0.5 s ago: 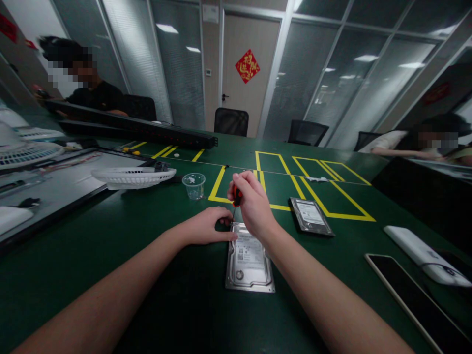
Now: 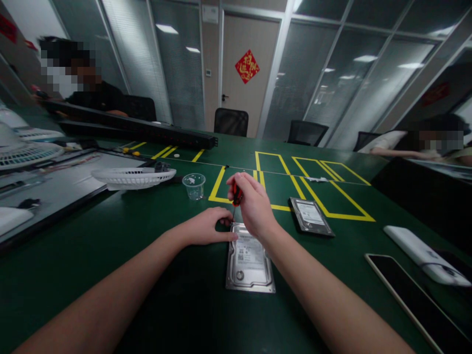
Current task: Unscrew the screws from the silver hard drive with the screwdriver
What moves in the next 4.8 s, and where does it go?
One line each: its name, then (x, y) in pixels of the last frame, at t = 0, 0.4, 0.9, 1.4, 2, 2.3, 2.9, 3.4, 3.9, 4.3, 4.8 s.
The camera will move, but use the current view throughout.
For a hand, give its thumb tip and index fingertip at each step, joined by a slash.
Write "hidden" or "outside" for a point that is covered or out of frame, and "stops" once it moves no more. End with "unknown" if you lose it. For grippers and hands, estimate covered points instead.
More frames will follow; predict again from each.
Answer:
right hand: (236, 172)/(230, 184) (235, 174)/(231, 185) (235, 175)/(234, 182) (239, 177)/(233, 188) (241, 176)/(238, 184) (242, 175)/(238, 186) (236, 171)/(231, 187) (238, 172)/(233, 188) (234, 171)/(229, 187) (236, 169)/(234, 181) (237, 167)/(238, 178)

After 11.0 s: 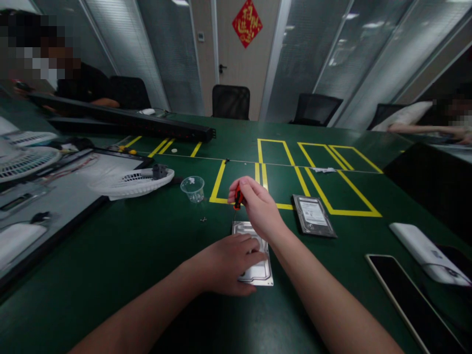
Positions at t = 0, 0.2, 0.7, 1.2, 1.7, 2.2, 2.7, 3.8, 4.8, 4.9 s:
left hand: (253, 290)/(268, 261) (253, 284)/(268, 256) (239, 233)/(235, 208) (240, 232)/(235, 222) stops

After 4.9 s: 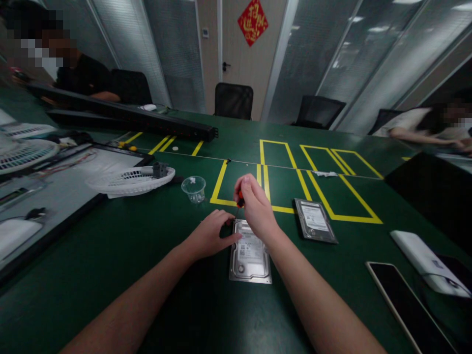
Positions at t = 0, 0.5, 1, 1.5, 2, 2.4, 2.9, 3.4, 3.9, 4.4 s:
right hand: (245, 176)/(237, 191) (241, 177)/(238, 187) (244, 176)/(240, 185) (241, 177)/(237, 187) (245, 176)/(239, 189) (249, 174)/(239, 187) (236, 180)/(240, 183) (241, 178)/(238, 184) stops

